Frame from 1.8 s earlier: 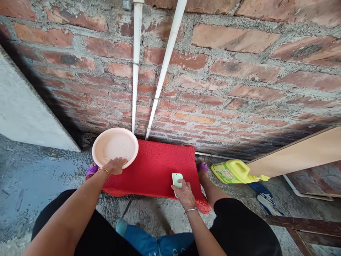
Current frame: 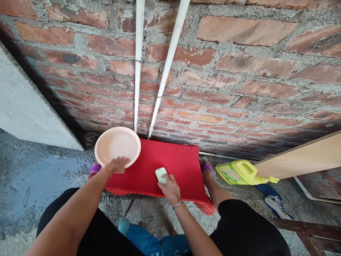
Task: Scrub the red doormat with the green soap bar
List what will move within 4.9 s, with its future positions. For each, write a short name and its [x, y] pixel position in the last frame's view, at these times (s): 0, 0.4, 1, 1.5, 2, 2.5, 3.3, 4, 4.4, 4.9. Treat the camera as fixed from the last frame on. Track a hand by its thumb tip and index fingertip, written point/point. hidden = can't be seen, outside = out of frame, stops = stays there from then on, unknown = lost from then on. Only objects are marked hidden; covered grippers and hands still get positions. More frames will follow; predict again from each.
pale green soap bar: [162, 177] [163, 177] [167, 176] [163, 175] [144, 171] [165, 171] [175, 171] [160, 165] [175, 170] [143, 165]
right hand: [160, 183]/[161, 178] [160, 181]/[161, 177] [162, 180]/[164, 176] [159, 179]/[161, 175] [144, 178]/[144, 172] [160, 175]/[162, 172] [169, 172]/[172, 171] [157, 171]/[159, 167] [169, 172]/[173, 171] [142, 172]/[143, 166]

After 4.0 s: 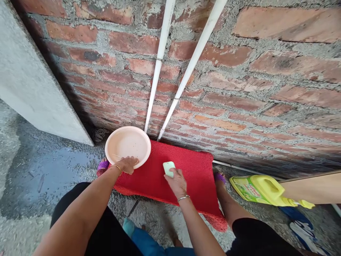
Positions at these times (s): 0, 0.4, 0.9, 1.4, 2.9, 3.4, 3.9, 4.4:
pale green soap bar: [170, 170] [186, 177] [151, 167] [199, 182] [159, 167] [175, 164] [183, 169] [154, 161]
right hand: [166, 176]/[168, 172] [179, 179]/[183, 177] [151, 175]/[151, 169] [190, 179]/[196, 181] [157, 174]/[158, 170] [171, 168]/[174, 165] [177, 171]/[181, 170] [153, 169]/[153, 163]

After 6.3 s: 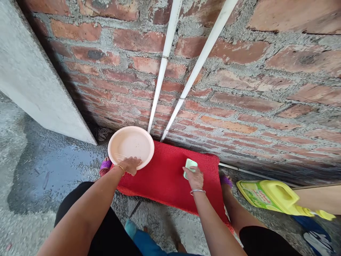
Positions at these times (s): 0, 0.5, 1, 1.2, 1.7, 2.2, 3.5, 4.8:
pale green soap bar: [190, 168] [158, 156] [201, 170] [180, 160] [163, 154] hidden [183, 154] [219, 183]
right hand: [183, 167]/[189, 167] [154, 162]/[157, 158] [194, 166]/[199, 168] [174, 161]/[179, 160] [160, 159]/[163, 155] unknown

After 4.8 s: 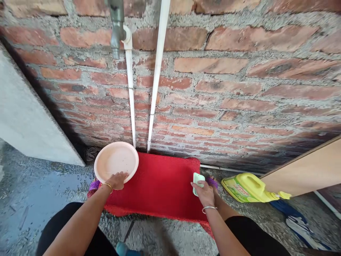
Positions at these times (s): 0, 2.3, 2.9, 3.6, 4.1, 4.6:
pale green soap bar: [198, 183] [151, 194] [146, 206] [142, 208] [161, 206] [141, 193]
left hand: [121, 185]/[128, 176] [121, 187]/[126, 182] stops
right hand: [192, 182]/[196, 182] [147, 192]/[152, 190] [144, 205]/[146, 203] [141, 206]/[144, 205] [160, 204]/[163, 202] [141, 191]/[145, 190]

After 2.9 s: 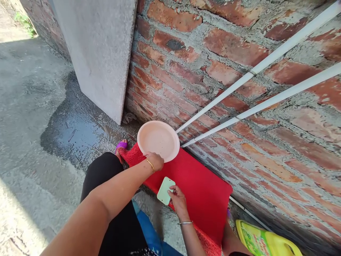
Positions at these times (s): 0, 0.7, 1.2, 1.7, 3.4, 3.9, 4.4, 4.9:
pale green soap bar: [166, 191] [162, 189] [182, 201] [167, 178] [205, 223] [190, 210] [183, 205] [205, 219]
right hand: [166, 189]/[167, 188] [163, 189]/[164, 188] [182, 199]/[183, 199] [170, 178]/[171, 178] [205, 222]/[203, 219] [191, 207]/[192, 207] [177, 208]/[183, 204] [196, 217]/[201, 217]

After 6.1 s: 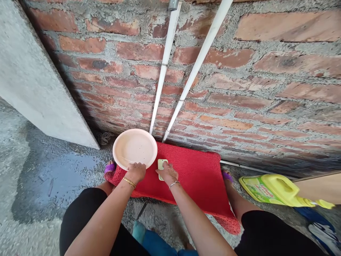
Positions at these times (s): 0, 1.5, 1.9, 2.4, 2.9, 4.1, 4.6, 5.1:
pale green soap bar: [163, 169] [202, 180] [163, 164] [174, 173] [175, 174] [167, 153] [166, 150] [175, 156]
left hand: [143, 172]/[142, 169] [144, 171]/[144, 169] [144, 171]/[144, 169] [159, 176]/[161, 172] [178, 183]/[168, 168] [172, 158]/[165, 150] [172, 154]/[164, 147] [179, 161]/[174, 152]
right hand: [157, 170]/[162, 166] [194, 178]/[200, 176] [158, 166]/[162, 162] [168, 172]/[173, 172] [194, 169]/[195, 164] stops

